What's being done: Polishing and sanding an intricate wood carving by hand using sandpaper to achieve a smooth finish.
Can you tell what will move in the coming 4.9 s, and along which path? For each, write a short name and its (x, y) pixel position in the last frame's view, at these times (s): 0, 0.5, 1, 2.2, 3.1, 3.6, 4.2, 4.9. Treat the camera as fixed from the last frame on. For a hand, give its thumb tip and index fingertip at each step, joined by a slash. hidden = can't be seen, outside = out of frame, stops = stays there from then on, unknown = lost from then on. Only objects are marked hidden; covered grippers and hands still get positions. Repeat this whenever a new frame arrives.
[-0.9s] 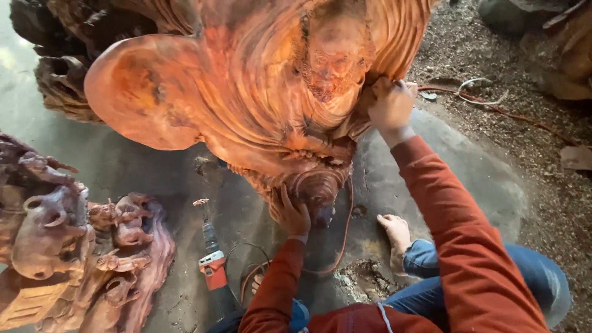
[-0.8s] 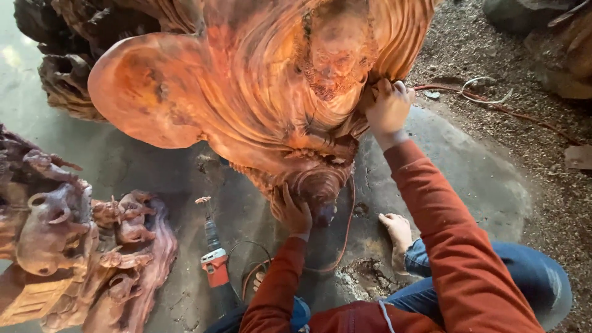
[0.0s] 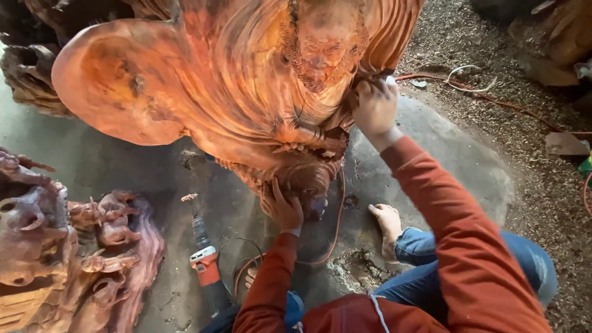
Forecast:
right hand: (367, 90)/(359, 90) (363, 93)/(360, 92) (368, 79)/(368, 80) (358, 105)/(361, 111) (351, 109)/(351, 114) (360, 112)/(363, 117) (389, 83)/(391, 90) (386, 87)/(386, 93)

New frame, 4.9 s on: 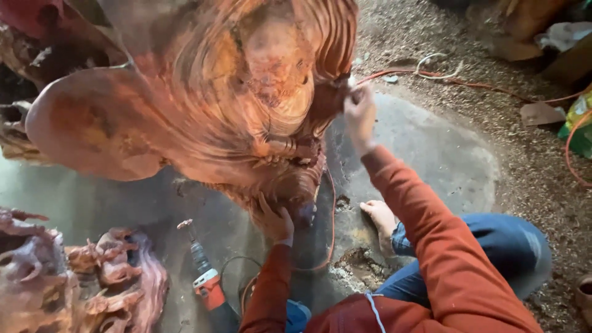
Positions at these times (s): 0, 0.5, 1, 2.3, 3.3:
small piece of sandpaper: (352, 91) (346, 101) (355, 174) (353, 191) (353, 191)
left hand: (276, 207)/(258, 191) (276, 206)/(258, 192) (279, 206)/(258, 192) (240, 195)/(240, 190) (215, 224)/(221, 219)
right hand: (348, 91)/(350, 96) (337, 104)/(341, 104) (352, 154)/(359, 151) (352, 165)/(356, 164) (345, 166)/(349, 163)

